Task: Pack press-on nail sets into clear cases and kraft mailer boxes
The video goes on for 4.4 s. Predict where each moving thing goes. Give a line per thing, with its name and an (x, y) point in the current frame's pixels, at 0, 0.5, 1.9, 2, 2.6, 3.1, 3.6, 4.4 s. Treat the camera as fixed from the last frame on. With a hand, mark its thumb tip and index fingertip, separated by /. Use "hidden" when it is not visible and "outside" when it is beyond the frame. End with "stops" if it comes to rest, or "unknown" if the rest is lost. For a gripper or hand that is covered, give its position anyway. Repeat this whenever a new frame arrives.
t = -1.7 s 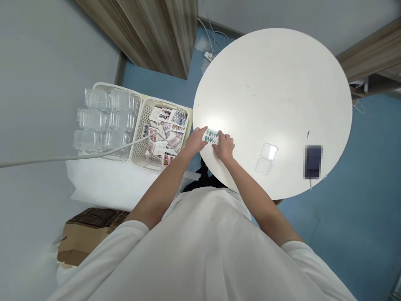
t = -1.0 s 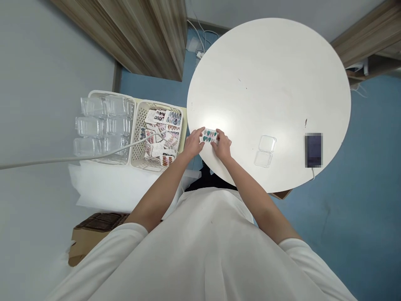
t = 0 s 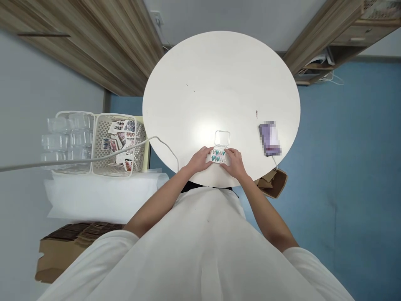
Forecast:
card of teal press-on nails: (218, 156) (220, 154) (217, 156) (216, 158) (218, 167) (223, 168) (227, 167) (230, 165)
clear hinged plastic case: (221, 145) (221, 145) (218, 149) (217, 151) (220, 160) (226, 159) (227, 167) (230, 165)
left hand: (211, 162)/(214, 149) (214, 161)/(217, 148) (211, 155)/(212, 150) (211, 156)/(212, 152) (212, 165)/(214, 159) (216, 164)/(218, 161) (217, 163)/(219, 160) (224, 169)/(222, 162)
right hand: (221, 164)/(224, 149) (224, 161)/(225, 148) (225, 154)/(227, 145) (224, 156)/(226, 147) (230, 153)/(227, 148) (237, 154)/(233, 148) (240, 160)/(234, 155) (236, 167)/(236, 157)

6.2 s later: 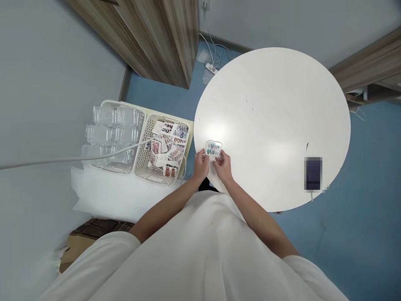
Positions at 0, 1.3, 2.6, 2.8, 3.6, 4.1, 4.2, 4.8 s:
card of teal press-on nails: (214, 150) (212, 140) stops
clear hinged plastic case: (214, 150) (212, 140) stops
white foam wrapping sheet: (122, 192) (122, 192) (122, 192) (122, 192) (132, 186) (137, 186) (140, 184) (151, 175)
left hand: (207, 155)/(205, 149) (212, 178)/(203, 166) (158, 211)/(158, 201) (153, 205)/(153, 198) (149, 198)/(153, 196) (145, 203)/(150, 203) (144, 206)/(148, 201) (148, 220)/(146, 212)

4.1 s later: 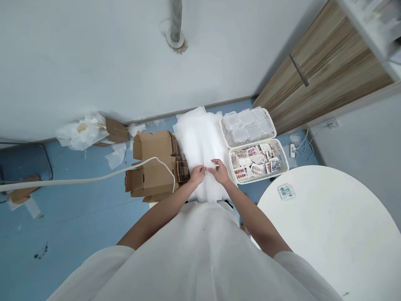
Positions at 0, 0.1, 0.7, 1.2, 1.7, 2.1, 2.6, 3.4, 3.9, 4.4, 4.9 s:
card of teal press-on nails: (286, 192) (286, 192) (286, 192) (286, 192) (286, 192) (286, 192) (286, 192) (286, 192) (286, 192) (286, 192) (293, 218)
clear hinged plastic case: (286, 192) (286, 192) (286, 192) (286, 192) (286, 192) (286, 192) (286, 192) (286, 192) (286, 192) (286, 192) (293, 218)
white foam wrapping sheet: (204, 152) (205, 153) (214, 157) (225, 165) (260, 207) (269, 224) (267, 219) (268, 216) stops
left hand: (206, 169)/(206, 172) (205, 170)/(207, 169) (201, 180)/(200, 173) (217, 183)/(209, 170) (251, 224)/(257, 207) (271, 237)/(278, 226) (274, 236)/(279, 223) (271, 245)/(278, 244) (274, 216)/(279, 208) (272, 191)/(278, 182) (278, 216)/(286, 210)
right hand: (210, 169)/(212, 161) (214, 166)/(214, 161) (228, 165)/(226, 163) (251, 187)/(249, 177) (298, 257)/(304, 244) (306, 288)/(311, 280) (291, 271)/(301, 267) (281, 270)/(284, 260) (285, 247)/(292, 238) (275, 205)/(285, 199) (283, 228)/(293, 222)

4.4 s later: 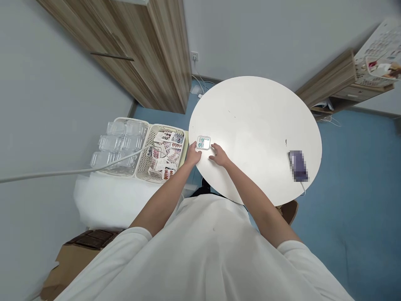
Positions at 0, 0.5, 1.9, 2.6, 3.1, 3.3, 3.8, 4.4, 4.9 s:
card of teal press-on nails: (204, 143) (224, 150) (249, 173) (249, 173) (249, 173) (249, 173) hidden hidden hidden
clear hinged plastic case: (204, 143) (224, 150) (250, 173) (250, 173) (250, 173) (250, 173) (246, 182) hidden hidden
left hand: (200, 153)/(196, 142) (219, 160)/(219, 150) (242, 191)/(244, 183) (235, 174)/(235, 172) (240, 176)/(247, 176) (241, 180)/(247, 178) (243, 186)/(243, 180) (236, 170)/(236, 168) (232, 169)/(233, 159)
right hand: (210, 158)/(211, 145) (228, 164)/(229, 151) (251, 193)/(250, 189) (263, 178)/(260, 179) (258, 177)/(252, 174) (255, 180)/(251, 177) (250, 187)/(249, 182) (253, 172)/(251, 170) (260, 173)/(260, 164)

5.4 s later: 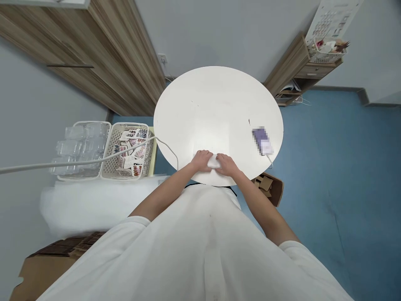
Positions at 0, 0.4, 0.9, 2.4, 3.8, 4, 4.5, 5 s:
left hand: (211, 169)/(213, 158) (209, 169)/(208, 165) (195, 156)/(194, 157) (211, 173)/(215, 162) (202, 162)/(192, 158) (202, 162)/(199, 163) (212, 163)/(210, 164) (218, 165)/(217, 165)
right hand: (217, 169)/(215, 160) (215, 169)/(215, 166) (223, 158)/(225, 161) (224, 161)/(224, 160) (216, 168)/(217, 157) (216, 168)/(217, 157) (214, 168)/(216, 157) (218, 168)/(217, 157)

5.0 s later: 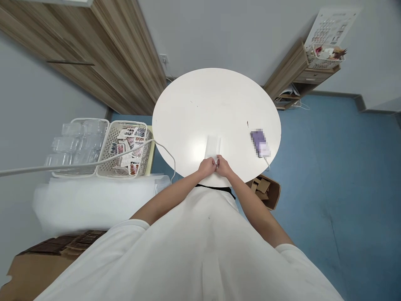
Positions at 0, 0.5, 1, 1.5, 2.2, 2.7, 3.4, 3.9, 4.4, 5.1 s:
white foam wrapping sheet: (213, 152) (213, 152) (213, 152) (213, 153) (214, 154) (212, 163) (214, 157) (213, 157) (213, 157) (211, 155)
left hand: (216, 166)/(215, 166) (215, 173)/(217, 170) (214, 168)/(215, 159) (214, 168)/(215, 159) (213, 173)/(214, 156) (203, 171)/(209, 166) (208, 158)/(206, 158) (208, 160)/(206, 160) (206, 161)/(206, 161) (205, 163)/(203, 156)
right hand: (215, 169)/(214, 158) (216, 161)/(216, 158) (217, 162)/(216, 158) (214, 174)/(212, 158) (214, 172)/(211, 158) (214, 177)/(211, 167) (218, 160)/(218, 157) (219, 161)/(221, 157) (218, 162)/(216, 158) (213, 163)/(213, 155)

